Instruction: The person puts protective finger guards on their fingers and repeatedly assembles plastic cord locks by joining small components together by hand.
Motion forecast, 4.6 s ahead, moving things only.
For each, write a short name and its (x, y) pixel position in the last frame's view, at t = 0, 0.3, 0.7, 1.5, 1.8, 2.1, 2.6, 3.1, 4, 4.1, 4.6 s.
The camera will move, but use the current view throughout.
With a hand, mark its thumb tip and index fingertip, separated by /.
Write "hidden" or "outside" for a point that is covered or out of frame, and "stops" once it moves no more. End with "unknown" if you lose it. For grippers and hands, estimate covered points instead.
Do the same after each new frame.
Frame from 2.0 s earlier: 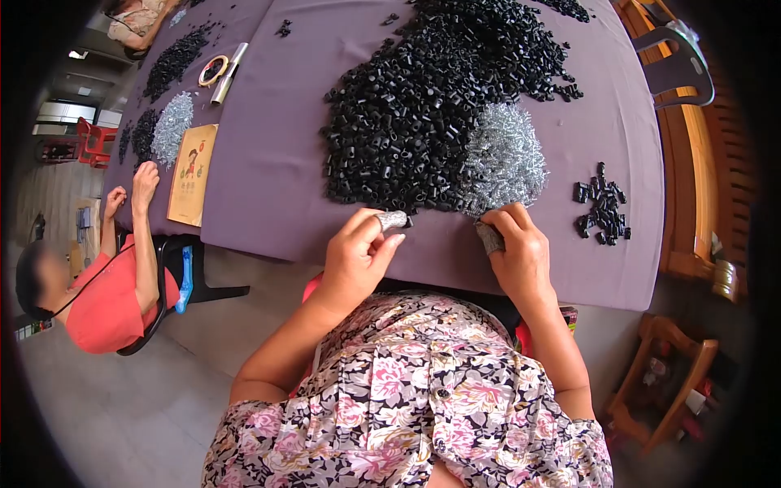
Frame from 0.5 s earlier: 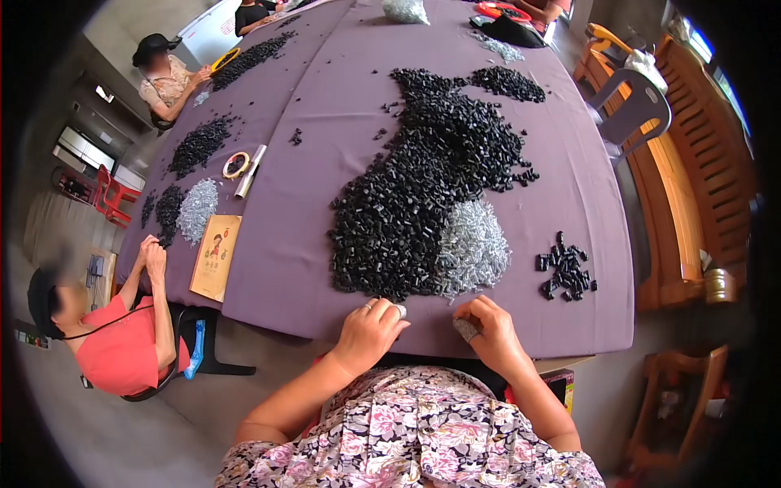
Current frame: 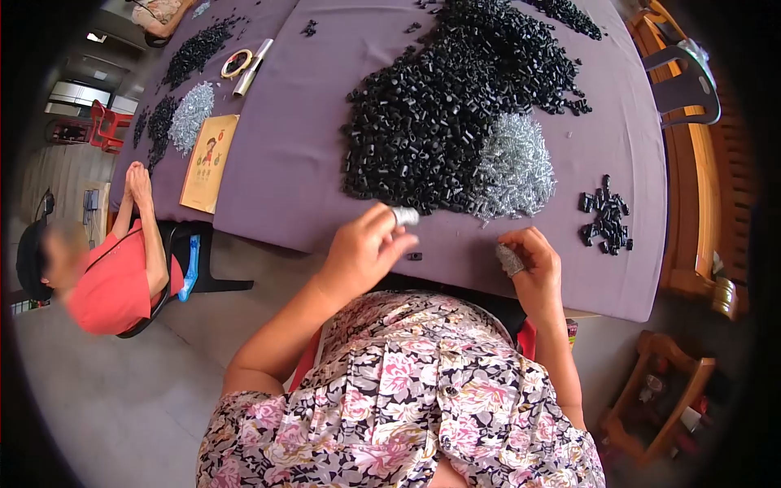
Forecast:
black plastic cord lock body: (415, 256) (432, 255) (455, 255) hidden hidden hidden hidden hidden hidden hidden hidden
left hand: (408, 236)/(408, 223) (416, 267)/(413, 256) (457, 263)/(461, 255) (459, 265)/(466, 260) stops
right hand: (504, 256)/(504, 243) (497, 261)/(497, 249) (479, 267)/(473, 253) (483, 271)/(472, 253) (486, 271)/(473, 253) (488, 271)/(476, 255) (496, 276)/(476, 256) (491, 274)/(478, 257) (478, 267)/(473, 255) stops

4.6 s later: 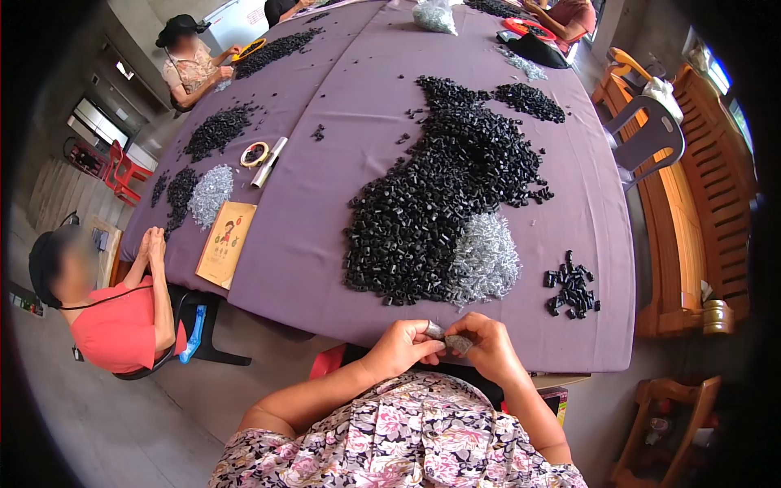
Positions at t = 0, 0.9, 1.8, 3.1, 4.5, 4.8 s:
black plastic cord lock body: hidden (445, 330) (443, 331) hidden (433, 336) (429, 332)
left hand: (442, 344)/(446, 341) (438, 333)/(444, 324) (439, 334)/(446, 323) (441, 339)/(446, 338) (427, 337)/(433, 335) (422, 332)/(428, 329)
right hand: (455, 345)/(448, 335) (465, 332)/(462, 326) (457, 338)/(458, 332) (456, 342)/(451, 329) (475, 348)/(472, 332) (475, 327)/(465, 308)

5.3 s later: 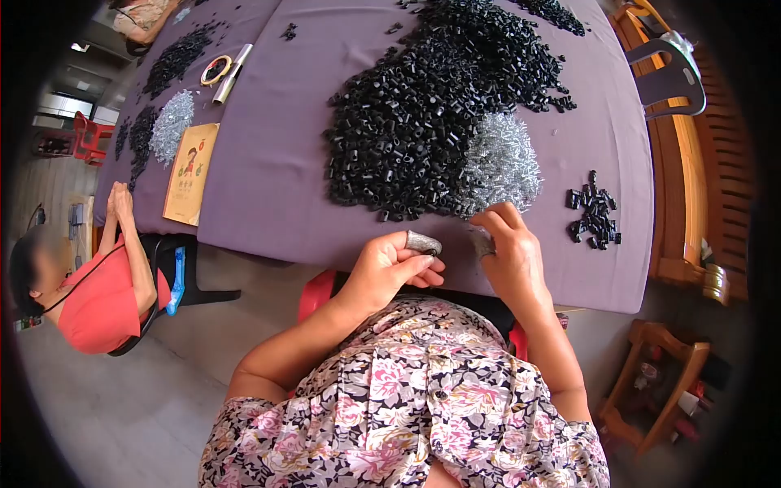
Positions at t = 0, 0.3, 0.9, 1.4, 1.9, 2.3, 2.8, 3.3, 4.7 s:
black plastic cord lock body: (436, 255) (430, 256) (432, 258) (445, 260) (447, 261) (449, 261) (451, 261) (453, 246) hidden
black plastic cord lock plunger: hidden (444, 216) (446, 217) (449, 258) (451, 256) (453, 255) (455, 253) (456, 247) hidden
left hand: (428, 257)/(436, 250) (424, 259)/(433, 251) (427, 262)/(436, 253) (443, 264)/(449, 256) (444, 274)/(451, 265) (449, 269)/(455, 265) (452, 264)/(457, 261) (444, 248)/(455, 245) (456, 246)/(469, 251)
right hand: (490, 247)/(475, 222) (471, 245)/(454, 217) (467, 241)/(453, 218) (470, 272)/(458, 251) (468, 278)/(459, 261) (462, 269)/(459, 261) (464, 265)/(460, 250) (463, 274)/(458, 241) (454, 266)/(454, 225)

